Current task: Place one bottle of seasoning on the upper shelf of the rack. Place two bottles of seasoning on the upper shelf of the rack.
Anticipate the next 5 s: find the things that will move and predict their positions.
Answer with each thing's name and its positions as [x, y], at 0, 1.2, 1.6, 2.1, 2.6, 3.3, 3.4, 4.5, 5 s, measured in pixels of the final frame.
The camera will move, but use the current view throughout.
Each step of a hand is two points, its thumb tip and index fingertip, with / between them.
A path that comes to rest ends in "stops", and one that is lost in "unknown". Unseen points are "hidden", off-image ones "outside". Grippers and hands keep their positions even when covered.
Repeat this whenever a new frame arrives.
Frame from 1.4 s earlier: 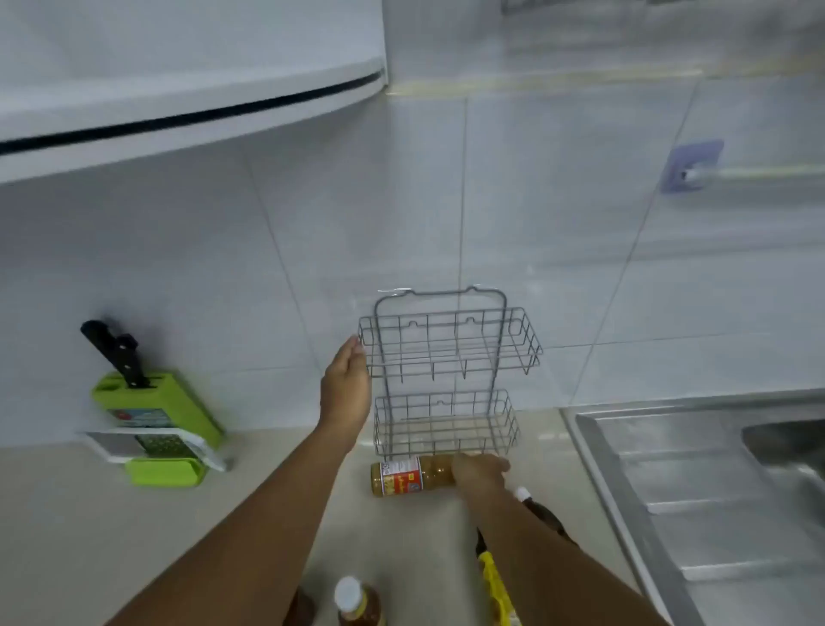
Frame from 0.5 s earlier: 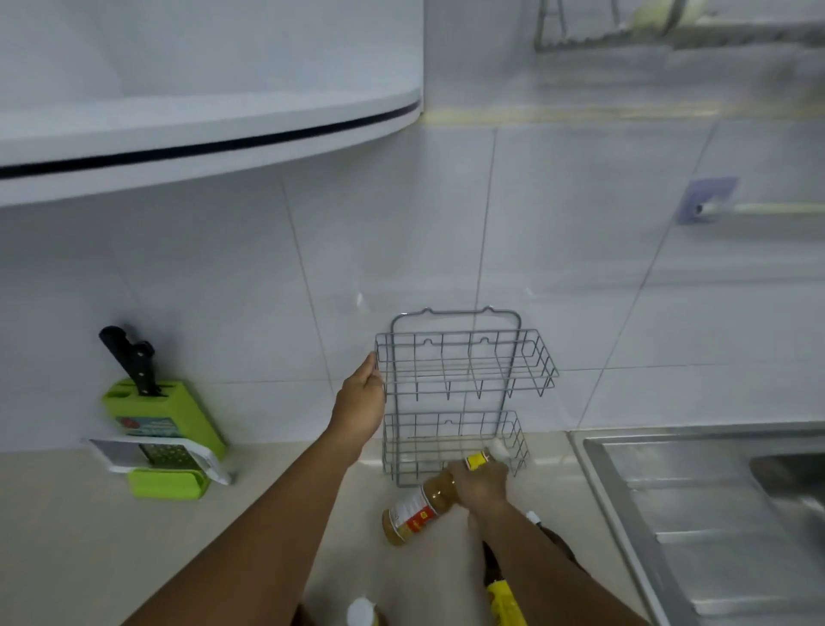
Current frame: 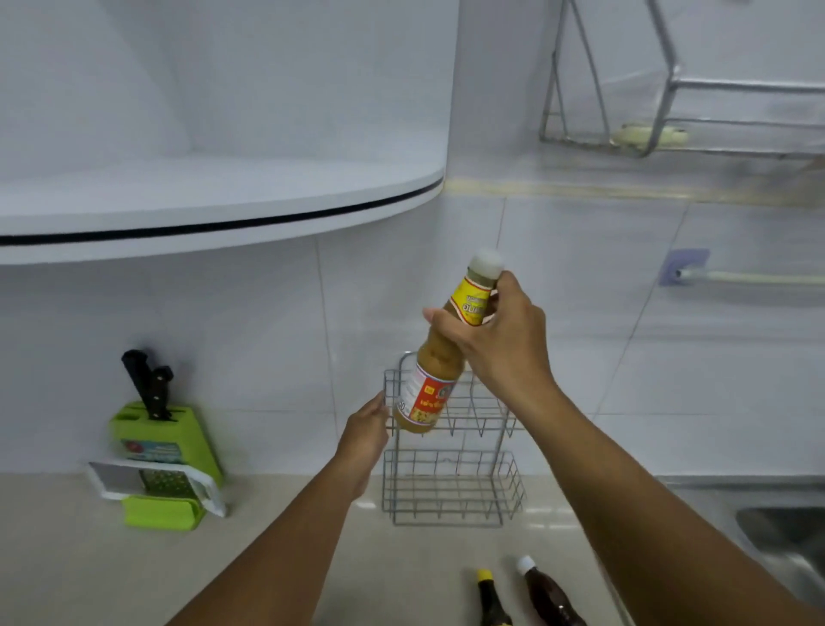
tall tan soybean paste bottle: [446, 346] [405, 366] [399, 371] stops
yellow-capped Maggi sauce bottle: [494, 612] [494, 612] [494, 612] outside [544, 520] [481, 374] [476, 378] [455, 386] [433, 398]
white-capped dark fish sauce bottle: [552, 601] [552, 601] [552, 601] outside [561, 511] [496, 360] [490, 371] [475, 379] [470, 388]
left hand: [387, 408]/[388, 390] [386, 450]/[397, 451] [496, 554]/[494, 558] outside/[490, 620] [549, 495]/[528, 485] [499, 382]/[472, 354] [493, 387]/[466, 359] [447, 357]/[444, 339] [390, 449]/[395, 437]
right hand: [425, 309]/[467, 295] [377, 372]/[410, 340] [523, 480]/[517, 475] outside/[571, 607] [566, 518]/[569, 490] [495, 379]/[506, 342] [491, 387]/[499, 350] [468, 398]/[468, 373] [481, 405]/[501, 365]

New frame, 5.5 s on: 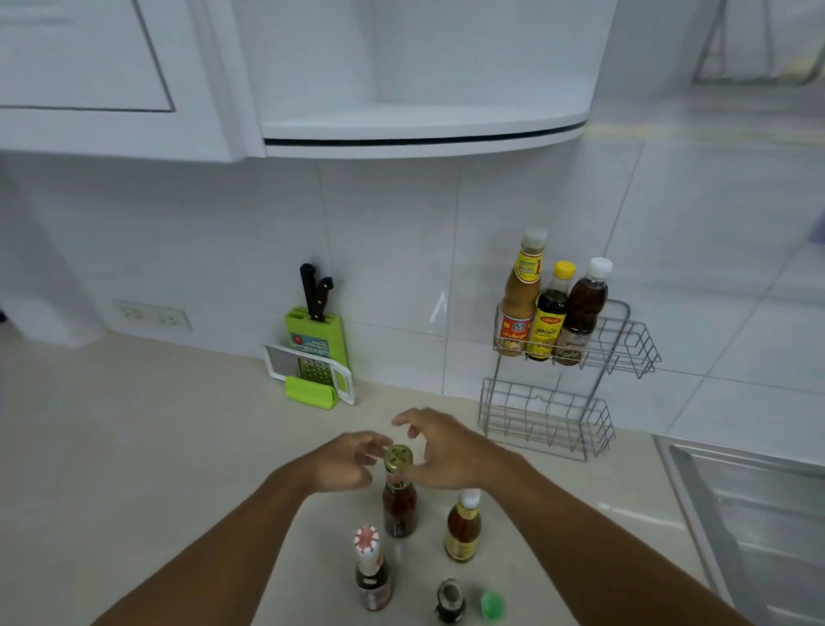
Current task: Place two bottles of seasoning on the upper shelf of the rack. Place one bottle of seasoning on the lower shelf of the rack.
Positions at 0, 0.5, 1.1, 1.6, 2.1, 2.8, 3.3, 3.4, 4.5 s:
gold-capped red sauce bottle: [400, 497] [394, 485] [450, 397] [521, 334] [523, 376] [553, 377] [516, 388] [510, 393] [499, 392]
left hand: [361, 481]/[386, 458] [407, 499]/[409, 476] [471, 409]/[480, 395] [534, 354]/[522, 345] [571, 375]/[560, 360] [492, 397]/[498, 379] [478, 414]/[474, 407] [478, 418]/[484, 418] [478, 416]/[477, 411]
right hand: [398, 473]/[393, 427] [393, 465]/[393, 448] [480, 291]/[487, 306] [566, 269]/[571, 301] [580, 248]/[570, 287] [553, 358]/[561, 353] [508, 395]/[516, 376] [502, 395]/[512, 378] [494, 385]/[508, 369]

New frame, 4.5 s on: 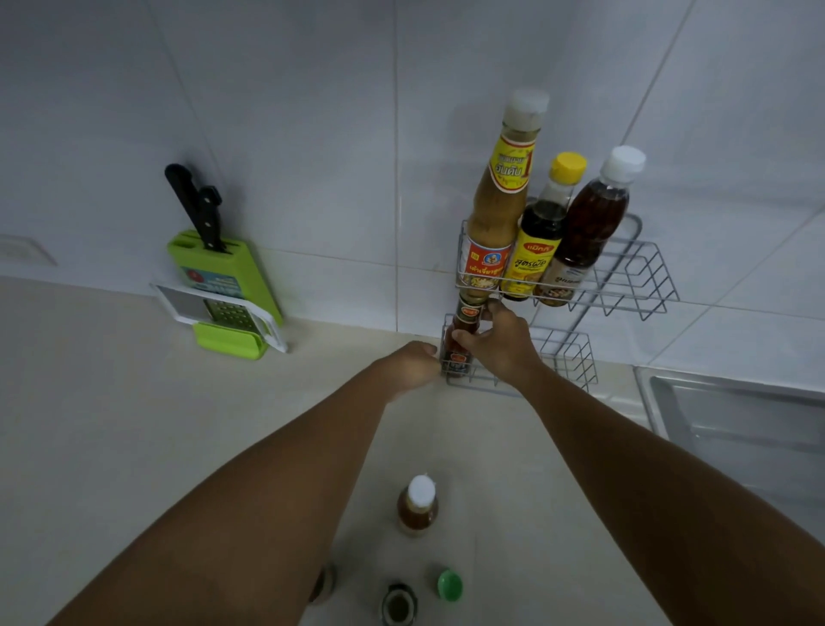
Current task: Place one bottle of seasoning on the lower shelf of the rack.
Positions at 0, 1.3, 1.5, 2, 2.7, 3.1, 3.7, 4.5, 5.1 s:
small white-capped chili sauce bottle: [416, 506] [429, 447] [454, 400] [477, 376] [532, 350] [519, 344] [496, 347] [493, 335] [493, 335]
left hand: [435, 370]/[435, 359] [456, 492]/[467, 465] [480, 437]/[480, 396] [512, 421]/[504, 378] [453, 380]/[458, 367] [452, 376]/[444, 358] [455, 369]/[457, 365] [423, 411]/[434, 387] outside/[418, 580]
right hand: [456, 330]/[475, 307] [471, 385]/[480, 387] [525, 317]/[510, 329] [548, 289]/[540, 328] [534, 350]/[544, 330] [512, 349]/[529, 327] [490, 339]/[505, 330] [493, 386]/[491, 354] [440, 615]/[432, 569]

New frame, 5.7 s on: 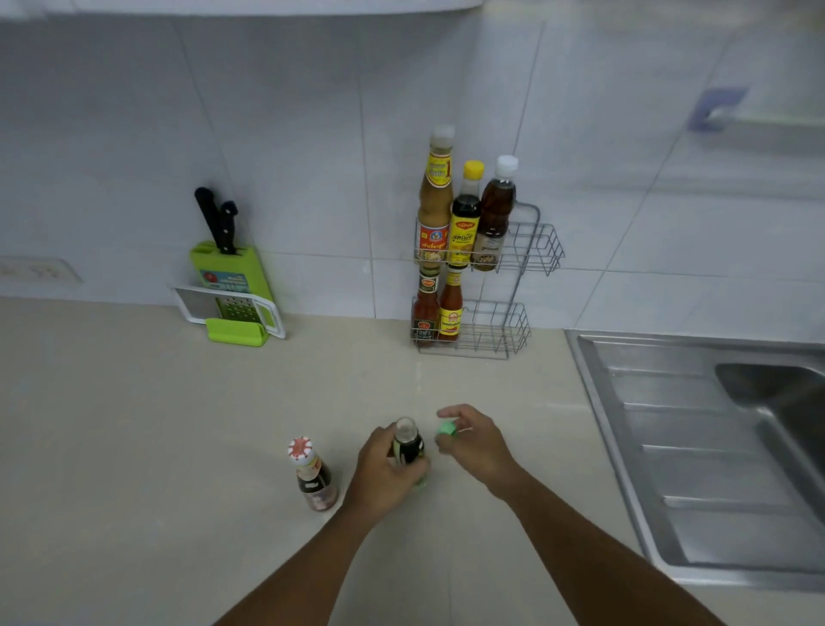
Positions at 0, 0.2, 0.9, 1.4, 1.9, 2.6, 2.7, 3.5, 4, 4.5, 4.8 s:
small white-capped chili sauce bottle: [450, 308] [450, 308] [450, 308] [450, 308] [450, 308] [450, 308] [450, 308] [458, 297] [463, 289] stops
small green-labeled dark sauce bottle: [409, 449] [424, 413] [459, 380] [451, 378] [474, 348] [493, 327] [496, 325] [505, 306] [479, 318] [473, 323] [473, 322]
green bottle cap: [447, 427] [456, 363] [480, 323] [481, 325] [507, 300] hidden hidden [532, 292] [492, 294] [477, 301] [477, 300]
left hand: [430, 460]/[421, 441] [445, 421]/[441, 403] [474, 399]/[485, 383] [466, 401]/[472, 382] [492, 365]/[496, 353] [489, 334]/[490, 314] [500, 334]/[492, 313] [462, 283]/[471, 304] [456, 277]/[461, 293] [457, 290]/[455, 286] [456, 298]/[454, 287]
right hand: [438, 432]/[438, 415] [450, 369]/[453, 355] [490, 331]/[465, 315] [484, 331]/[481, 327] [487, 294]/[501, 313] [513, 296]/[512, 328] [511, 297]/[513, 328] [504, 292]/[513, 309] [472, 308]/[487, 314] [471, 328]/[482, 317] [462, 322]/[484, 311]

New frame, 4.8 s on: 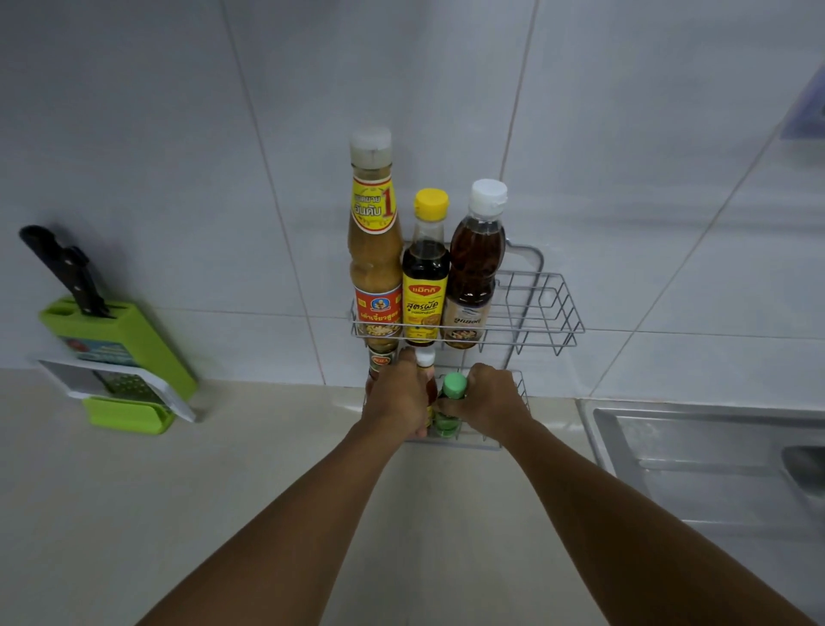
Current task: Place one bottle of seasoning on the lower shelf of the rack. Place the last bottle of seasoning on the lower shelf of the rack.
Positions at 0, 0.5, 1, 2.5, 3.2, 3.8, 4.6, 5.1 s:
small white-capped chili sauce bottle: [425, 386] [424, 385] [411, 396] stops
dark sauce bottle with red-and-white cap: outside outside outside outside [370, 596] [540, 401] [487, 397] [479, 395]
left hand: [424, 377]/[422, 359] [436, 380]/[427, 383] [408, 572]/[401, 550] outside [377, 610]/[386, 508] [423, 487]/[400, 438] [370, 446]/[362, 404] [372, 449]/[369, 399]
right hand: [434, 408]/[466, 390] [442, 419]/[459, 403] [448, 462]/[484, 415] [209, 614]/[204, 572] [446, 454]/[449, 509] [527, 386]/[545, 386] [475, 407]/[490, 400] [467, 397]/[483, 389]

